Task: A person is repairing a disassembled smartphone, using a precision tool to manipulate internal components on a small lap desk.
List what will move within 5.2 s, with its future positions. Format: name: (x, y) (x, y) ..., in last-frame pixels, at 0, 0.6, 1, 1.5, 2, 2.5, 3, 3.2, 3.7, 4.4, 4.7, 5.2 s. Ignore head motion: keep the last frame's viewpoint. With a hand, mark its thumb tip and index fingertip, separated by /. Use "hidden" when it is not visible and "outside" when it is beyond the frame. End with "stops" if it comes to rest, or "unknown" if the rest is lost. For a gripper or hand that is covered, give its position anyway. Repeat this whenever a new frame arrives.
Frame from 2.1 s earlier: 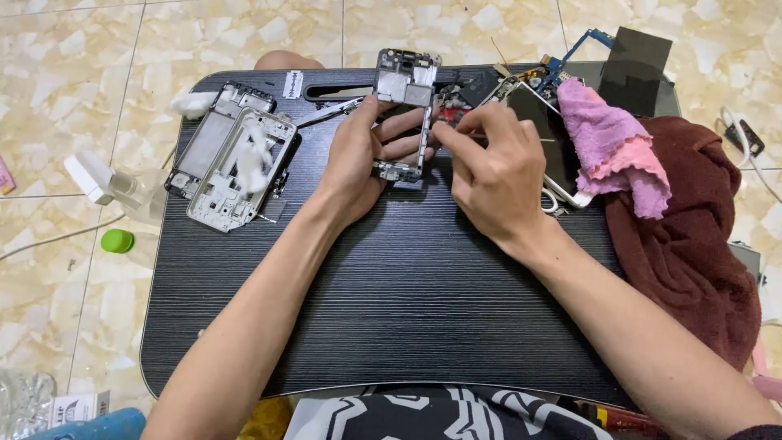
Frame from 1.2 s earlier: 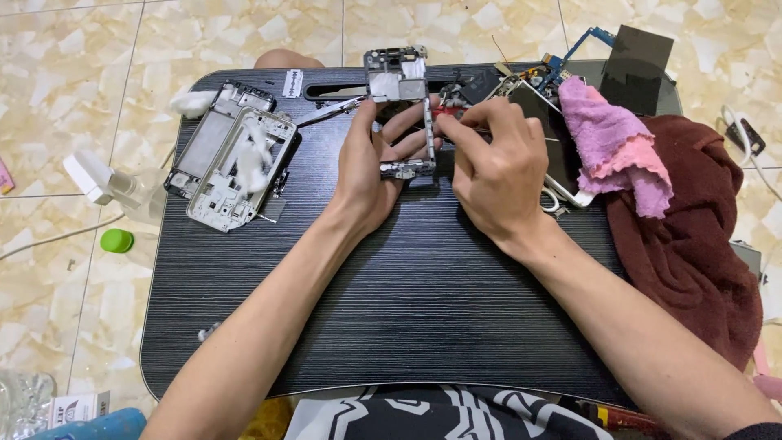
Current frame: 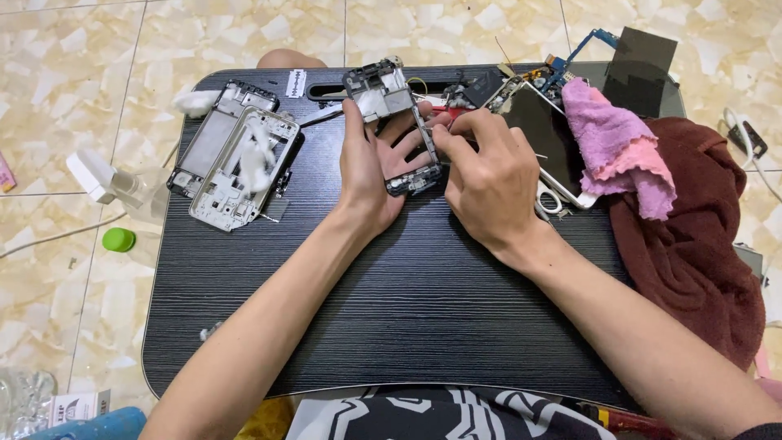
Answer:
left hand: (346, 99)/(404, 98) (335, 106)/(397, 109) (336, 111)/(399, 104) (338, 106)/(401, 104) (348, 95)/(409, 98) (356, 88)/(415, 102) (364, 83)/(424, 96) (362, 84)/(419, 94) (361, 83)/(419, 95) (364, 78)/(426, 94) stops
right hand: (459, 140)/(436, 134) (459, 137)/(436, 133) (459, 139)/(436, 132) (455, 137)/(433, 136) (460, 140)/(436, 140) (459, 139)/(441, 149) (475, 150)/(446, 147) (470, 144)/(448, 144) stops

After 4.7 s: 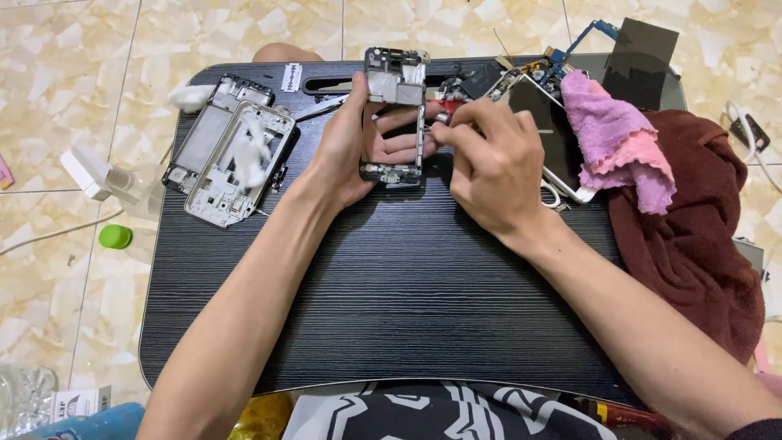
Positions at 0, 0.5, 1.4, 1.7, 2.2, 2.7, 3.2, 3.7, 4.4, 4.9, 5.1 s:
smartphone inner chassis with metal shields: (393, 115) (394, 115) (393, 115) (396, 118) (397, 120) (391, 123) (397, 125) (398, 124) (399, 125) (405, 133) (402, 133)
left hand: (361, 71)/(424, 89) (361, 72)/(423, 88) (356, 74)/(416, 88) (364, 75)/(421, 88) (381, 77)/(435, 95) (367, 70)/(429, 102) (376, 77)/(424, 97) (376, 74)/(424, 98) (372, 76)/(422, 103) (387, 81)/(436, 120) (419, 130)/(422, 140)
right hand: (463, 134)/(443, 134) (462, 138)/(444, 138) (460, 135)/(445, 143) (469, 121)/(448, 107) (462, 117)/(454, 113) (445, 129)/(441, 129) (443, 126)/(437, 124) (446, 122)/(439, 123) (446, 125)/(440, 124) (451, 123)/(452, 117) (443, 122)/(438, 117)

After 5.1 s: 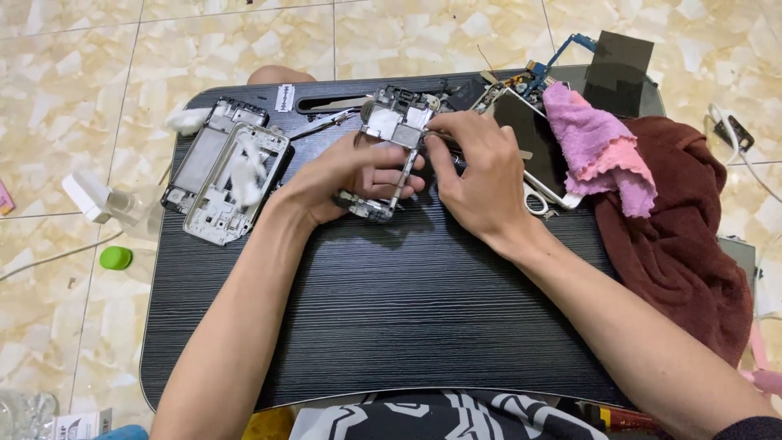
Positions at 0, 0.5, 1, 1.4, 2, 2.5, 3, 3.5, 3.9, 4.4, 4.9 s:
left hand: (407, 143)/(411, 152) (416, 166)/(421, 144) (420, 152)/(420, 141) (419, 155)/(421, 143) (422, 156)/(424, 142) (422, 155)/(422, 143) (423, 157)/(421, 145) (422, 160)/(420, 142) (426, 155)/(419, 140) stops

